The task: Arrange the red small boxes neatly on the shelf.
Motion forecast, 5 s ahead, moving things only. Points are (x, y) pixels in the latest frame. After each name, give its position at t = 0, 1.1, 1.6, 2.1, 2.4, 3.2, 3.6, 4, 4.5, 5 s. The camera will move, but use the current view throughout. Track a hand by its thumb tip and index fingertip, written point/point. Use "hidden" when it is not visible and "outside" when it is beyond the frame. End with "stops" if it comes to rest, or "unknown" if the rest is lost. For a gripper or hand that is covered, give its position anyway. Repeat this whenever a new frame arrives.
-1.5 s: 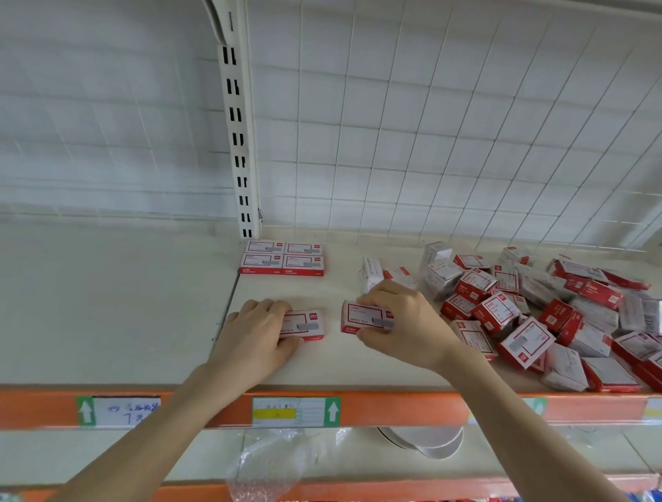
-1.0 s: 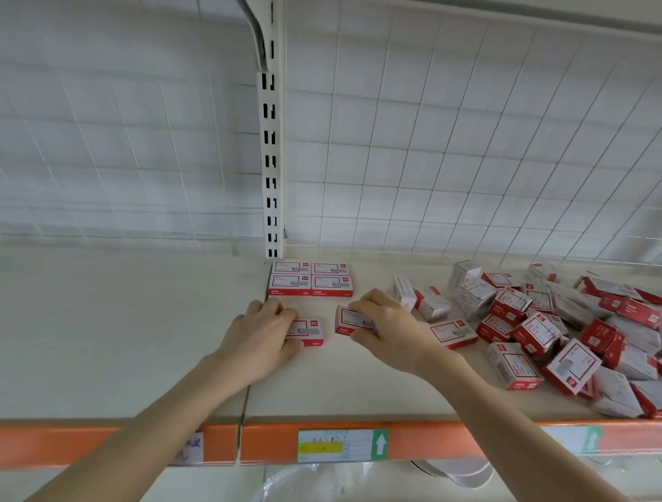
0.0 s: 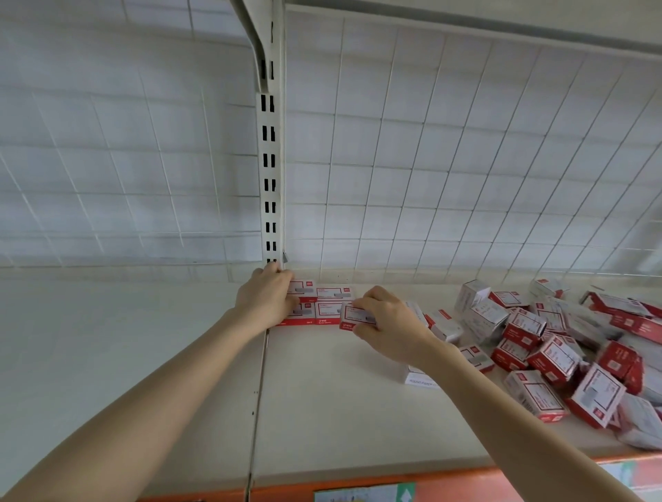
small red and white staple box: (360, 318) (360, 332) (358, 320) (334, 286) stops
left hand: (295, 292)/(290, 277) (292, 288)/(293, 276) (292, 289)/(289, 272) (286, 299)/(282, 281) (288, 299)/(283, 282) (292, 304)/(282, 284) (290, 303)/(280, 279) (360, 320)/(350, 285) (482, 373)/(454, 336) (600, 421)/(558, 404)
right hand: (353, 317)/(348, 301) (351, 331)/(346, 308) (348, 321)/(345, 300) (331, 286)/(323, 271) (328, 290)/(320, 275) (325, 291)/(320, 275) (323, 295)/(317, 274) (369, 309)/(365, 280) (510, 356)/(505, 333) (607, 386)/(587, 360)

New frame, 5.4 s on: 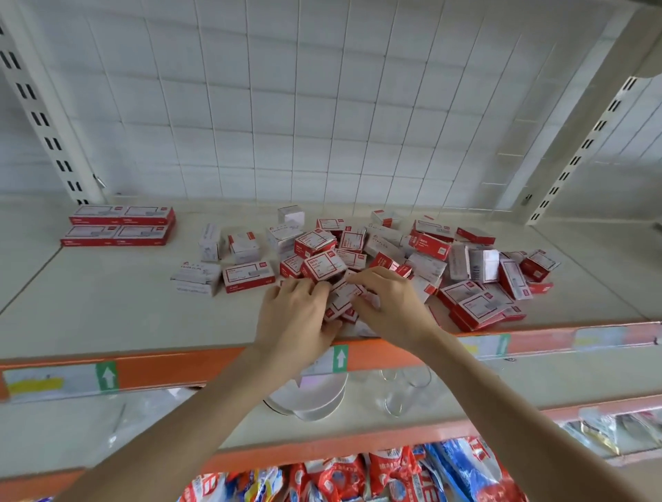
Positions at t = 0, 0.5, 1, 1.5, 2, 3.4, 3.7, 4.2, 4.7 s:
small red and white staple box: (344, 297) (361, 283) (380, 275) (304, 280) (289, 290) (299, 298) (295, 295) (291, 291) (213, 287)
small red and white staple box: hidden (355, 303) (355, 303) (355, 303) (348, 298) (336, 270) (341, 270) (342, 279) (242, 258)
left hand: (331, 344)/(319, 312) (342, 282)/(348, 254) (382, 308)/(371, 263) (307, 285)/(296, 251) (297, 294)/(282, 263) (323, 267)/(318, 241) (334, 283)/(332, 235) (297, 295)/(279, 263) (212, 295)/(208, 256)
right hand: (354, 295)/(346, 279) (356, 271)/(349, 279) (369, 279)/(375, 262) (370, 279)/(366, 260) (328, 308)/(341, 256) (330, 291)/(321, 241) (329, 280)/(325, 238) (338, 285)/(329, 253) (256, 270)/(246, 235)

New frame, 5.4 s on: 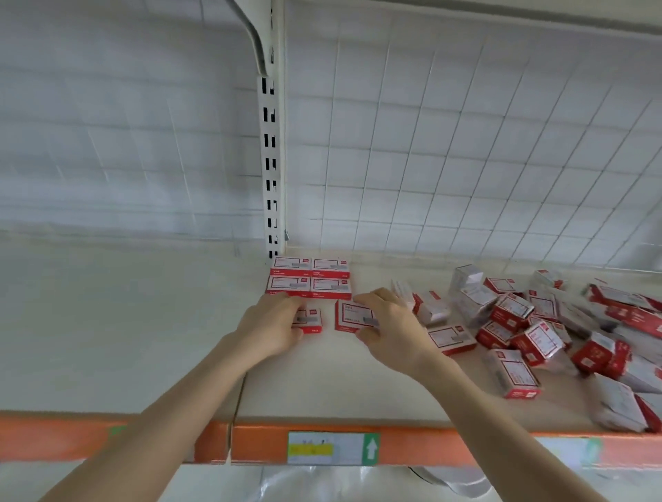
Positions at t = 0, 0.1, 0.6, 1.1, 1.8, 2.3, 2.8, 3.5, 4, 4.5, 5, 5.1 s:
small red and white staple box: (302, 320) (302, 315) (295, 310) (288, 305) (288, 303) (288, 301) (288, 301) (287, 301) stops
small red and white staple box: (358, 317) (351, 326) (340, 315) (340, 316) (333, 305) stops
left hand: (299, 327)/(304, 310) (299, 319)/(304, 304) (317, 347)/(310, 306) (318, 337)/(304, 300) (314, 335)/(302, 299) (310, 332)/(300, 300) (313, 332)/(300, 301) (322, 322)/(312, 289) (439, 327)/(436, 293) (611, 325)/(596, 292) outside outside
right hand: (358, 323)/(351, 290) (352, 331)/(343, 297) (344, 320)/(330, 290) (342, 329)/(331, 312) (338, 305)/(330, 300) (335, 302)/(328, 296) (334, 301)/(331, 297) (339, 304)/(334, 292) (461, 333)/(455, 321) (643, 334)/(636, 317) outside outside

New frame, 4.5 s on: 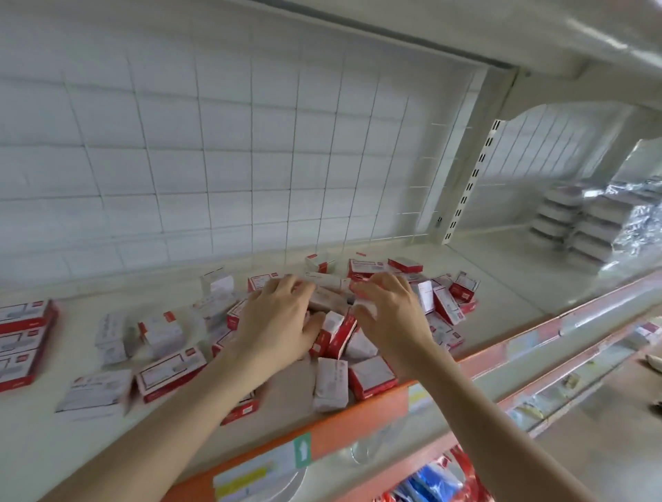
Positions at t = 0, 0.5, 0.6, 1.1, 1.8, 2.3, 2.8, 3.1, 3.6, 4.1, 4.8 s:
small red and white staple box: (448, 305) (448, 305) (448, 305) (457, 308) (472, 295) (460, 301) (410, 302) (398, 313) (393, 315) (304, 313) outside
small red and white staple box: (430, 345) (430, 345) (430, 345) (430, 345) (430, 345) (430, 345) (430, 345) (430, 346) (439, 325) (363, 291) (78, 348)
left hand: (324, 306)/(318, 274) (420, 298)/(408, 272) (433, 298)/(422, 272) (460, 317)/(439, 289) (480, 318)/(466, 272) (460, 301)/(463, 266) (419, 303)/(402, 273) (408, 315)/(387, 287) (399, 315)/(380, 283) (305, 337)/(279, 312) outside
right hand: (360, 304)/(358, 288) (454, 284)/(449, 267) (458, 287)/(452, 271) (470, 294)/(452, 276) (473, 287)/(470, 279) (450, 287)/(451, 282) (436, 316)/(427, 311) (433, 351)/(409, 329) (433, 332)/(419, 311) (357, 300)/(348, 277) (74, 360)/(73, 329)

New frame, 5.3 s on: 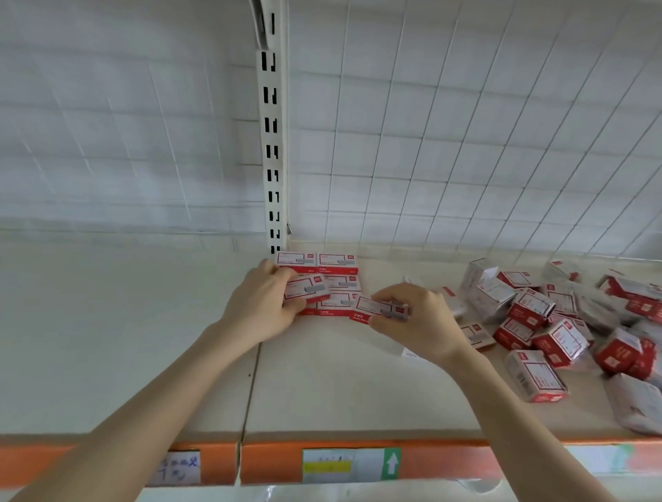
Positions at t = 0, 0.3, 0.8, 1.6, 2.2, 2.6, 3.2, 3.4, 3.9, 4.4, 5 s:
small red and white staple box: (305, 288) (304, 282) (298, 278) (294, 277) (295, 277) (294, 276) (295, 277) (288, 275) (288, 275) hidden hidden
small red and white staple box: (381, 312) (371, 310) (367, 314) (343, 284) (340, 279) stops
left hand: (306, 294)/(296, 267) (300, 285)/(296, 262) (294, 279)/(287, 263) (320, 311)/(303, 276) (314, 309)/(301, 273) (314, 308)/(302, 274) (318, 302)/(307, 269) (343, 308)/(329, 282) (503, 338)/(479, 315) outside/(641, 355) outside
right hand: (371, 314)/(369, 295) (361, 312)/(359, 291) (356, 316)/(355, 295) (344, 288)/(338, 273) (341, 277)/(338, 265) (342, 276)/(341, 268) (346, 280)/(344, 266) (375, 289)/(373, 272) (530, 340)/(526, 328) outside outside

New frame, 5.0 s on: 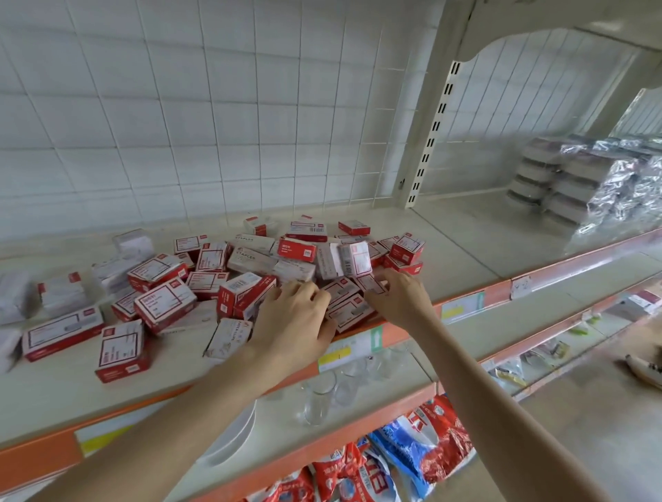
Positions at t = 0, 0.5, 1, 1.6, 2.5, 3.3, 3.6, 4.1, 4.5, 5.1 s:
small red and white staple box: (340, 292) (378, 283) (350, 280) (314, 279) (282, 300) (285, 299) (281, 308) (278, 303) (281, 301) (224, 269)
small red and white staple box: (350, 313) (350, 313) (350, 313) (350, 313) (340, 310) (305, 284) (292, 275) (305, 272) (320, 279) (278, 260)
left hand: (325, 329)/(314, 321) (359, 297)/(350, 268) (344, 292)/(342, 254) (320, 285)/(310, 241) (294, 304)/(281, 272) (313, 303)/(296, 275) (293, 298)/(289, 252) (291, 301)/(281, 245) (292, 306)/(275, 268) (231, 280)/(207, 245)
right hand: (369, 287)/(373, 274) (384, 281)/(382, 266) (363, 290)/(359, 257) (342, 290)/(324, 274) (323, 315)/(357, 244) (290, 278)/(305, 235) (290, 303)/(294, 249) (311, 289)/(304, 245) (323, 293)/(317, 252) (280, 277)/(281, 236)

